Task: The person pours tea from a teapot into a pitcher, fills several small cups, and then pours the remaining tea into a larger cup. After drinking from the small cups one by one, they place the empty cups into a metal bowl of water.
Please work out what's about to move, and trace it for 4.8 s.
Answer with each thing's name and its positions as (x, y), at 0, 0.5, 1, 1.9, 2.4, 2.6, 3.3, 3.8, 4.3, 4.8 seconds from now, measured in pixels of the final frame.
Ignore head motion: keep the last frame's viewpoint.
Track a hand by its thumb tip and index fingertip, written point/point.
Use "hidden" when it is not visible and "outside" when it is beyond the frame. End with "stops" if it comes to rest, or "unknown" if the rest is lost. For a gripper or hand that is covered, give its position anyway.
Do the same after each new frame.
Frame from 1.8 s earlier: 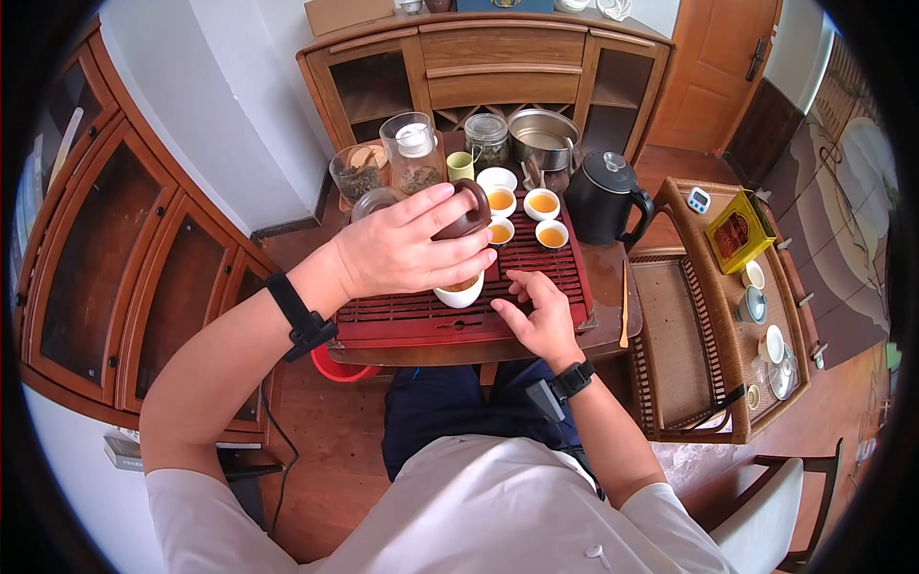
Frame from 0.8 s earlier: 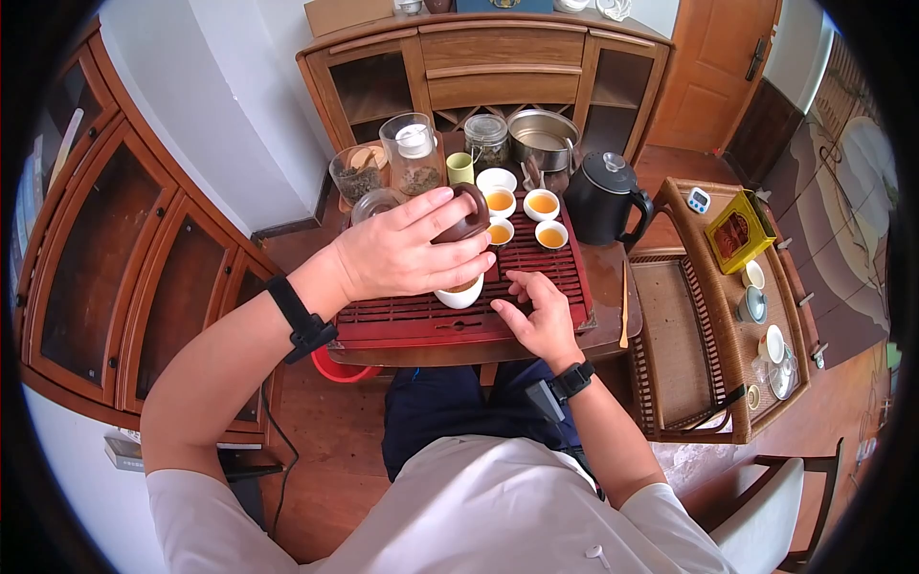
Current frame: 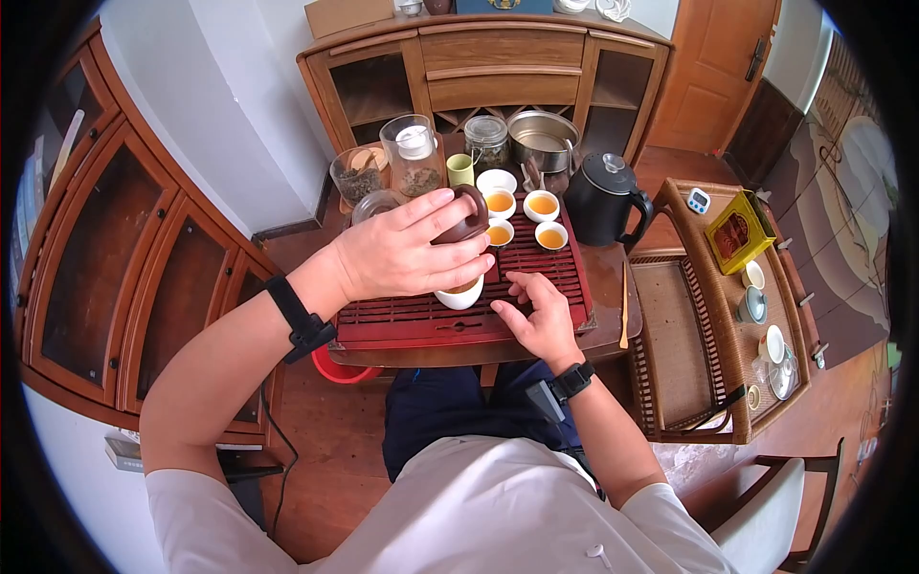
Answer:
brown clay teapot: (458, 217) (457, 217) (457, 218) (451, 207) (442, 204) (448, 211) (438, 206) (420, 211) (361, 234) (356, 280)
brown clay teapot lid: hidden hidden hidden hidden hidden hidden hidden hidden (368, 225) (358, 274)
left hand: (450, 261)/(485, 257) (448, 262)/(465, 257) (450, 264)/(473, 260) (449, 253)/(480, 244) (446, 251)/(476, 237) (448, 257)/(478, 245) (447, 251)/(477, 236) (430, 245)/(457, 212) (382, 256)/(336, 198) (382, 291)/(335, 260)

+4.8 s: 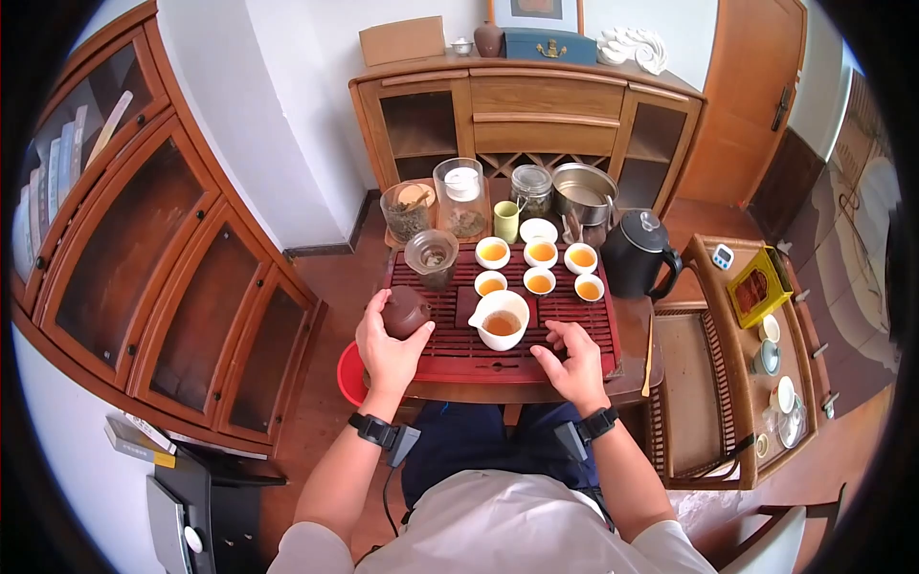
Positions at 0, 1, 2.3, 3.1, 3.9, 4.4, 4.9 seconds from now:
white ceramic pitcher: (501, 320) (497, 318) (645, 321) stops
left hand: (428, 325)/(386, 291) (429, 330)/(392, 295) (428, 330)/(393, 294) (429, 330)/(394, 297) (431, 330)/(412, 294) stops
right hand: (535, 351)/(547, 324) (489, 348)/(524, 297) (630, 331)/(656, 314) (583, 344)/(608, 314) (565, 331)/(580, 314) stops

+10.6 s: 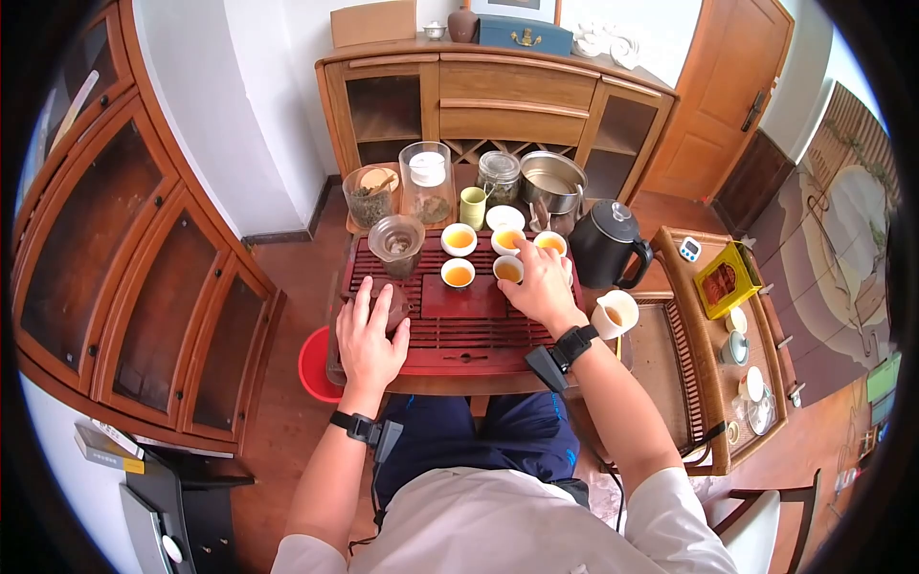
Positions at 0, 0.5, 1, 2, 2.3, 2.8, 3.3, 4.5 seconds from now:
small white teacup: hidden hidden (562, 277) (562, 277) (562, 277) (558, 278) (617, 271) hidden
right hand: (503, 284)/(518, 243) (508, 290)/(519, 248) (467, 291)/(481, 246) (504, 292)/(512, 249) (503, 296)/(513, 252) (552, 298)/(571, 268) (607, 290)/(621, 263) (650, 304)/(639, 279)

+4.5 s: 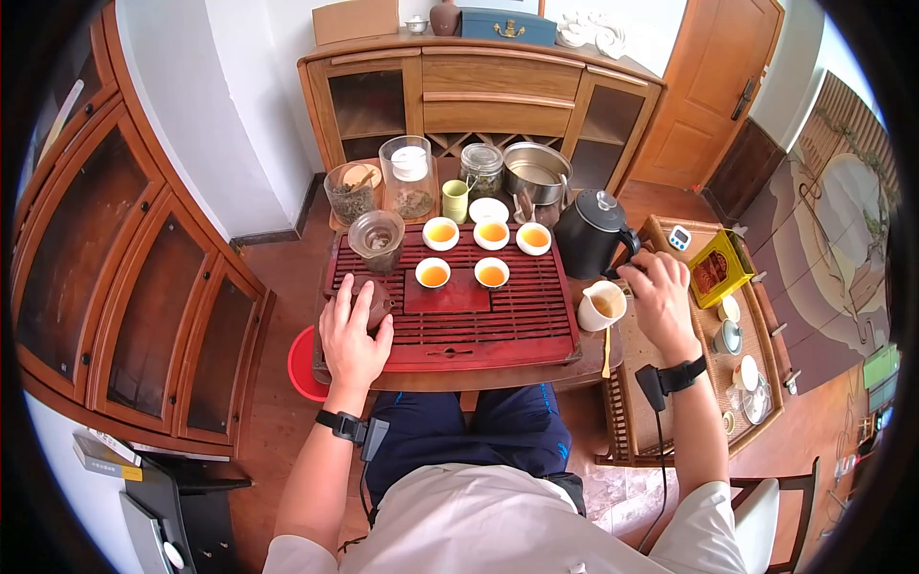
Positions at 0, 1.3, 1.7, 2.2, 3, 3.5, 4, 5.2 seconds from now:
small white teacup: (491, 273) (491, 273) (498, 271) (624, 286) (630, 294) (628, 289) hidden (483, 267)
right hand: (638, 294)/(626, 269) (504, 290)/(525, 250) (493, 289)/(511, 259) (614, 304)/(628, 272) (622, 312)/(635, 278) (626, 309)/(630, 270) (635, 296)/(620, 266) (485, 285)/(492, 253)

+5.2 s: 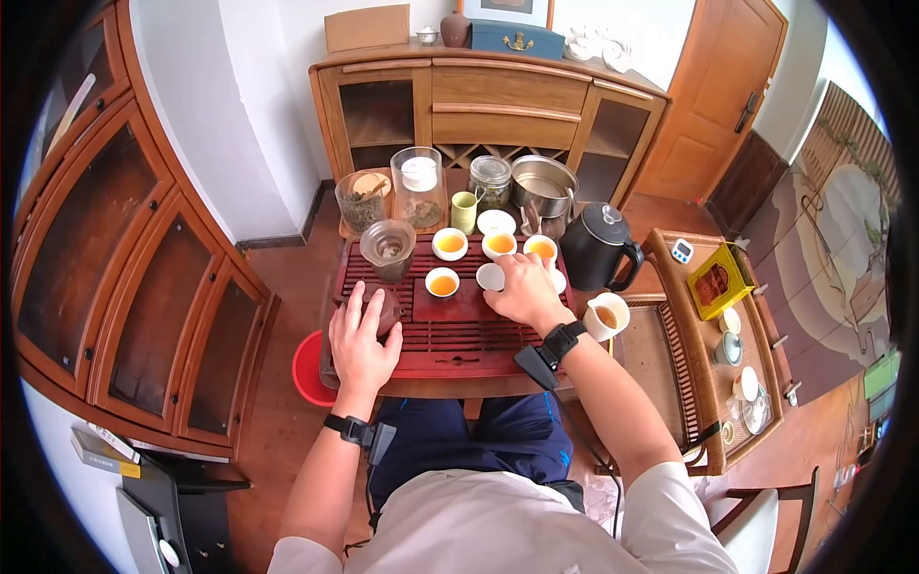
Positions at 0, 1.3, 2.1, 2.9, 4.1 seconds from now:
white ceramic pitcher: (606, 316) (606, 315) (594, 274) (585, 267) (590, 255)
right hand: (493, 295)/(500, 264) (593, 329)/(623, 297) (587, 295)/(609, 248) (587, 289)/(597, 237) (593, 279)/(603, 222)

